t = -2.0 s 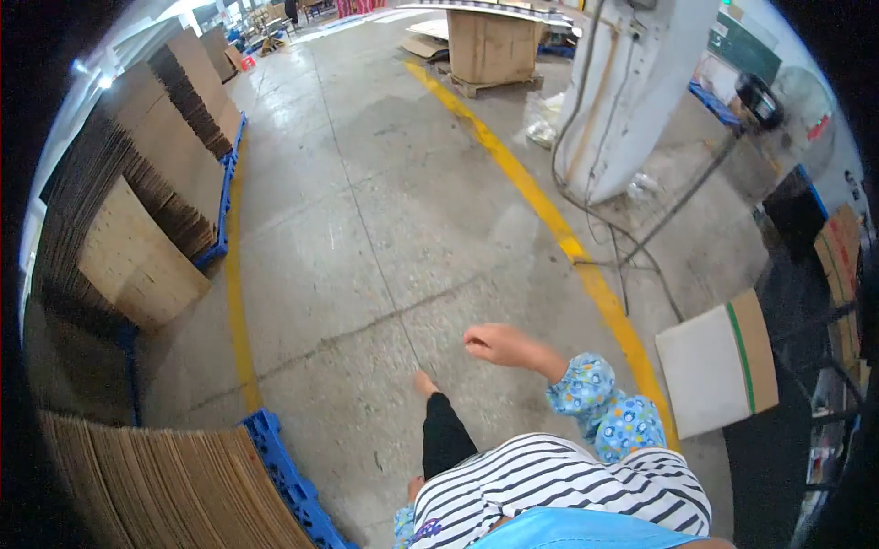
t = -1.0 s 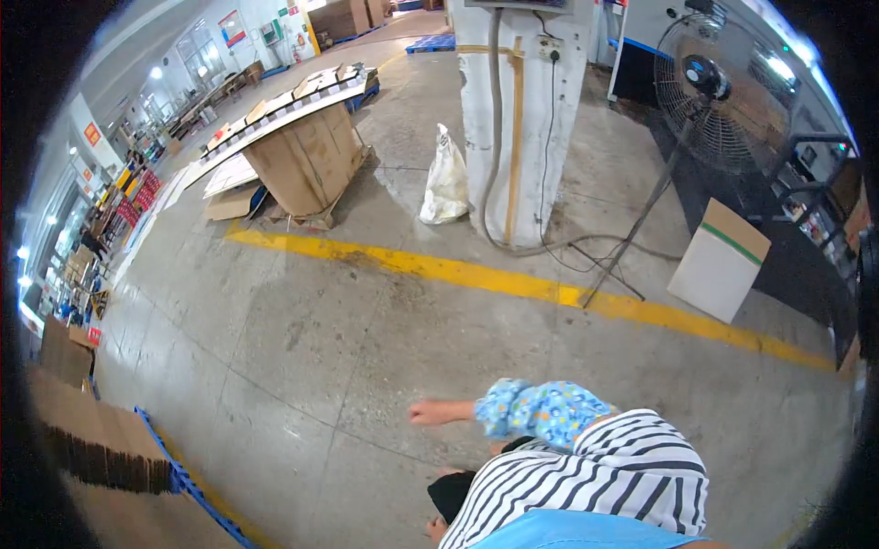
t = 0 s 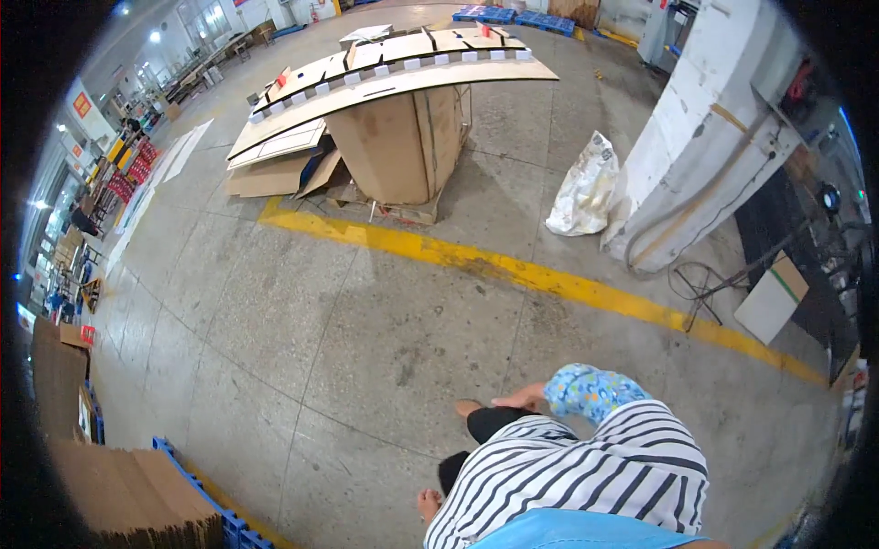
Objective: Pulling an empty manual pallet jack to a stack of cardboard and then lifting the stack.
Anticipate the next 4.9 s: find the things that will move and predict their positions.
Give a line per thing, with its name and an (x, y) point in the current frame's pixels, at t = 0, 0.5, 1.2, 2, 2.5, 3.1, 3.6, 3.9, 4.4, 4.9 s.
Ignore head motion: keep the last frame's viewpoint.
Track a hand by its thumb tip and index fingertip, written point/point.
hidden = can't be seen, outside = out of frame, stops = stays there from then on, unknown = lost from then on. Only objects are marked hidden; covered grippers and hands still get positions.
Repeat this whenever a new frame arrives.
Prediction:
left hand: (432, 491)/(434, 489) (313, 445)/(317, 446) (232, 375)/(237, 377) (176, 293)/(178, 295) (182, 267)/(183, 270) (168, 225)/(169, 227) (182, 184)/(183, 187) (184, 178)/(184, 182) (193, 147)/(194, 149) (201, 134)/(201, 136)
right hand: (479, 398)/(484, 405) (318, 350)/(329, 350) (277, 274)/(283, 277) (235, 248)/(240, 254) (194, 194)/(199, 197) (206, 191)/(209, 195) (210, 161)/(211, 164) (208, 129)/(210, 132) (216, 121)/(218, 122) (226, 104)/(228, 106)

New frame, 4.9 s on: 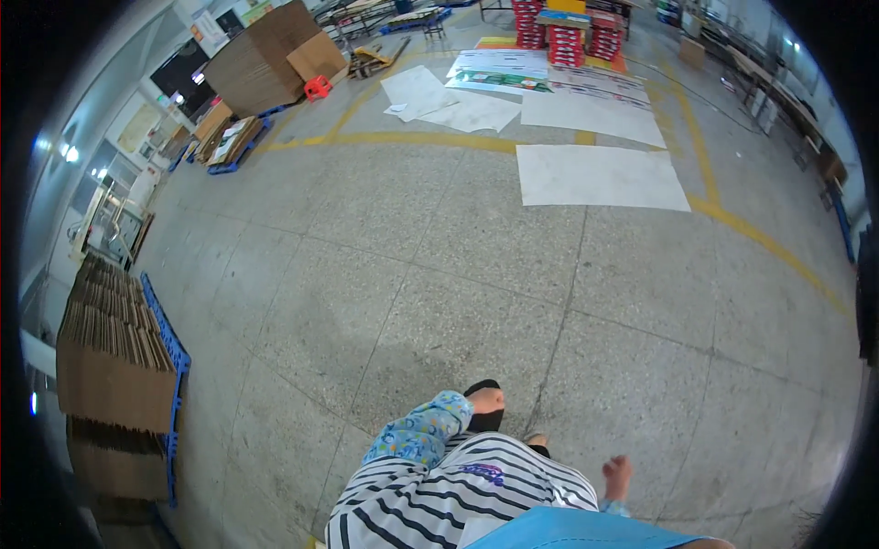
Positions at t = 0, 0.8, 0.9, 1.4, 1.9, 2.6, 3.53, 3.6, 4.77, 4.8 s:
yellow manual pallet jack with black handle: (368, 60) (368, 60) (368, 60) (368, 60) (368, 60) (368, 60) (368, 60) (368, 60) (322, 40) (317, 38)
left hand: (504, 406)/(499, 404) (426, 278)/(425, 281) (426, 258)/(425, 262) (381, 224)/(383, 232) (335, 170)/(338, 175) (322, 131)/(324, 135) (311, 98)/(312, 102) (310, 100)/(311, 103) (304, 52)/(307, 48) (305, 56)/(307, 53)
right hand: (616, 458)/(612, 459) (560, 326)/(565, 326) (547, 302)/(553, 304) (423, 121)/(426, 127) (410, 121)/(414, 125) (349, 68)/(352, 71) (329, 20)/(332, 19) (329, 18)/(332, 16) (325, 52)/(326, 52) (322, 55)/(323, 55)

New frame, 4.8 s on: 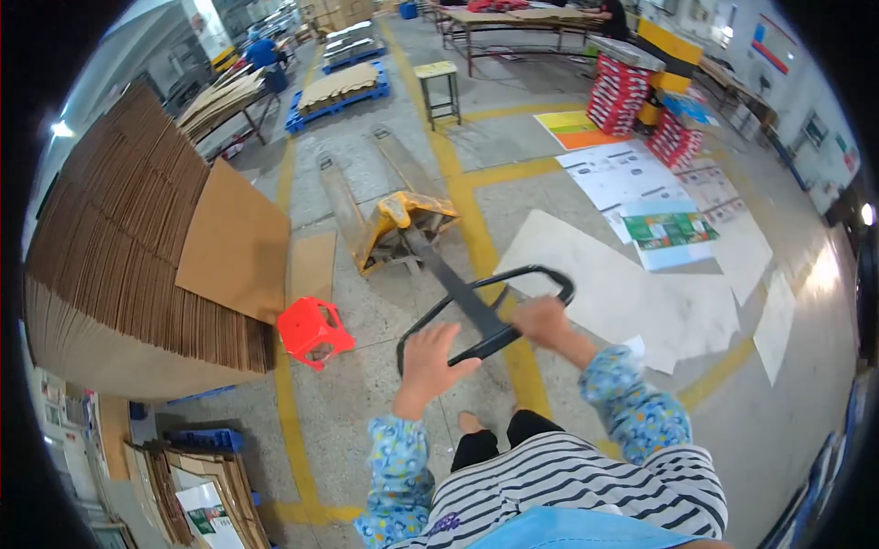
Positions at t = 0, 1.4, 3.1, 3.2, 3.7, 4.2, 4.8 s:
yellow manual pallet jack with black handle: (404, 220) (500, 380) hidden hidden hidden hidden hidden
left hand: (469, 360)/(452, 332) outside (802, 458)/(787, 474) (791, 525)/(788, 511) unknown
right hand: (523, 320)/(524, 319) (541, 518)/(549, 511) outside outside unknown

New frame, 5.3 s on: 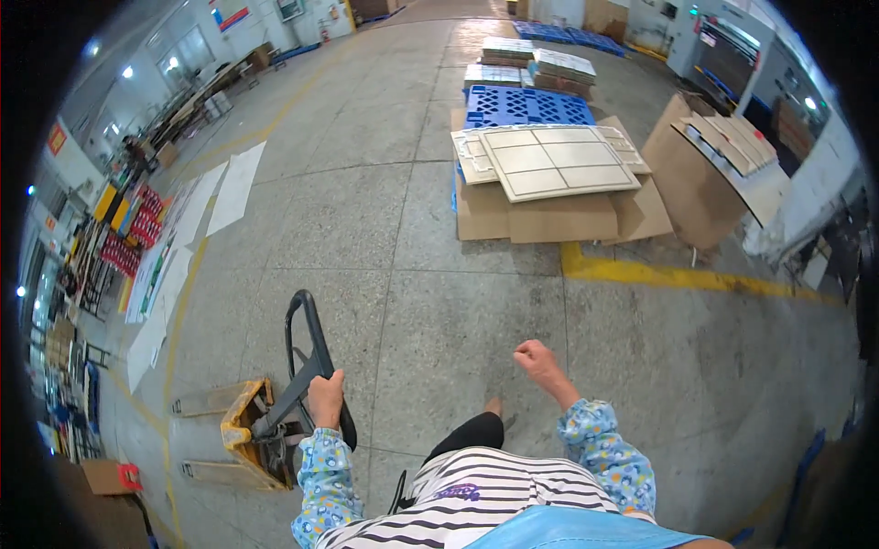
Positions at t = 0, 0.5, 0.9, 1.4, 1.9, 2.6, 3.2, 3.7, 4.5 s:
yellow manual pallet jack with black handle: (253, 431) (320, 390) (397, 377) (485, 417) (530, 446) (533, 404) (526, 418) (519, 422) (488, 424)
left hand: (339, 373)/(336, 392) (486, 392)/(468, 407) (550, 501)/(538, 507) outside outside (631, 505)/(632, 516) (594, 461)/(606, 472) (571, 484)/(584, 495) outside
right hand: (518, 355)/(520, 353) (484, 302)/(474, 275) (535, 352)/(525, 347) (567, 436)/(557, 433) (525, 409)/(515, 396) (472, 382)/(456, 370) (395, 452)/(381, 442) (384, 432)/(372, 423) (411, 450)/(400, 437)

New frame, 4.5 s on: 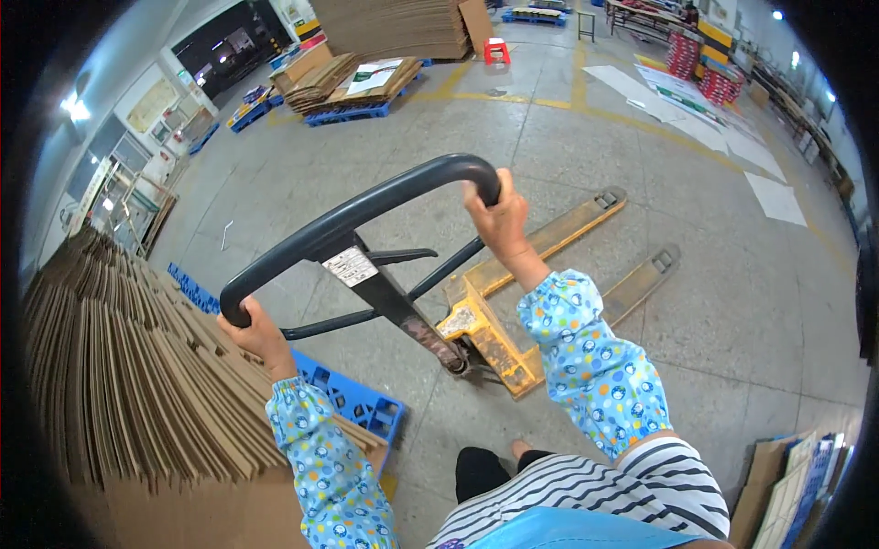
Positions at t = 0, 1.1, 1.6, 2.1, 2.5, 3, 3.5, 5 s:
yellow manual pallet jack with black handle: (478, 323) (483, 256) (487, 268) (491, 275) (526, 272) (595, 258) (651, 223) (734, 230)
left hand: (243, 296)/(237, 300) (308, 176)/(300, 179) (356, 178)/(347, 176) (394, 198)/(387, 200) (393, 196)/(383, 192) (490, 161)/(486, 166) (624, 159)/(621, 164) (726, 172)/(716, 166)
right hand: (466, 191)/(485, 185) (499, 168)/(521, 167) (526, 194)/(546, 196) (536, 220)/(551, 221) (511, 212)/(530, 204) (528, 193)/(542, 187) (614, 206)/(626, 203) (815, 249)/(820, 253)

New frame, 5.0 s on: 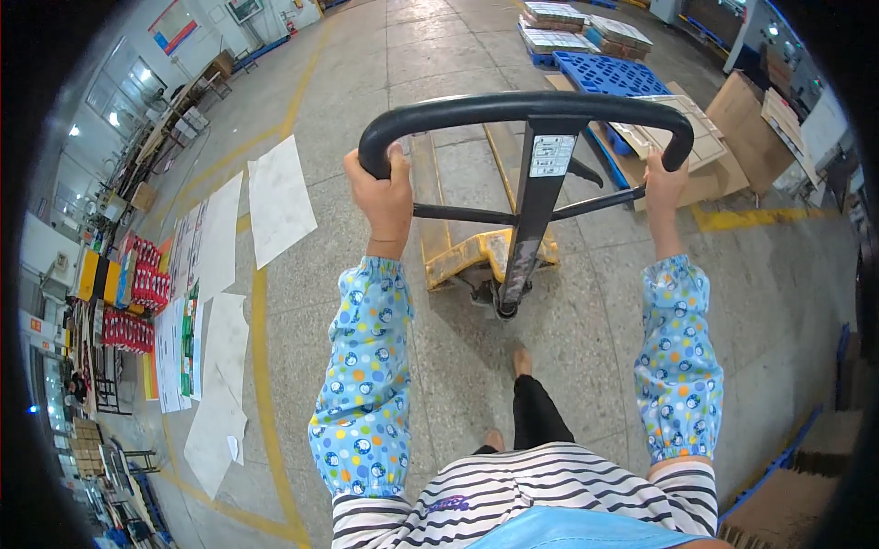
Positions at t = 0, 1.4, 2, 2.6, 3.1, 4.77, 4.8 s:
yellow manual pallet jack with black handle: (494, 251) (517, 228) (541, 239) (582, 220) (594, 223) stops
left hand: (401, 148)/(372, 151) (414, 112)/(385, 114) (409, 123)/(381, 127) (457, 85)/(434, 85) (449, 73)/(429, 73) (479, 96)/(466, 97) (478, 97)/(466, 98)
right hand: (648, 149)/(657, 147) (655, 115)/(662, 119) (661, 127)/(674, 127) (672, 132)/(683, 136) (660, 137)/(670, 141) (649, 177)/(656, 185) (647, 177)/(655, 185)

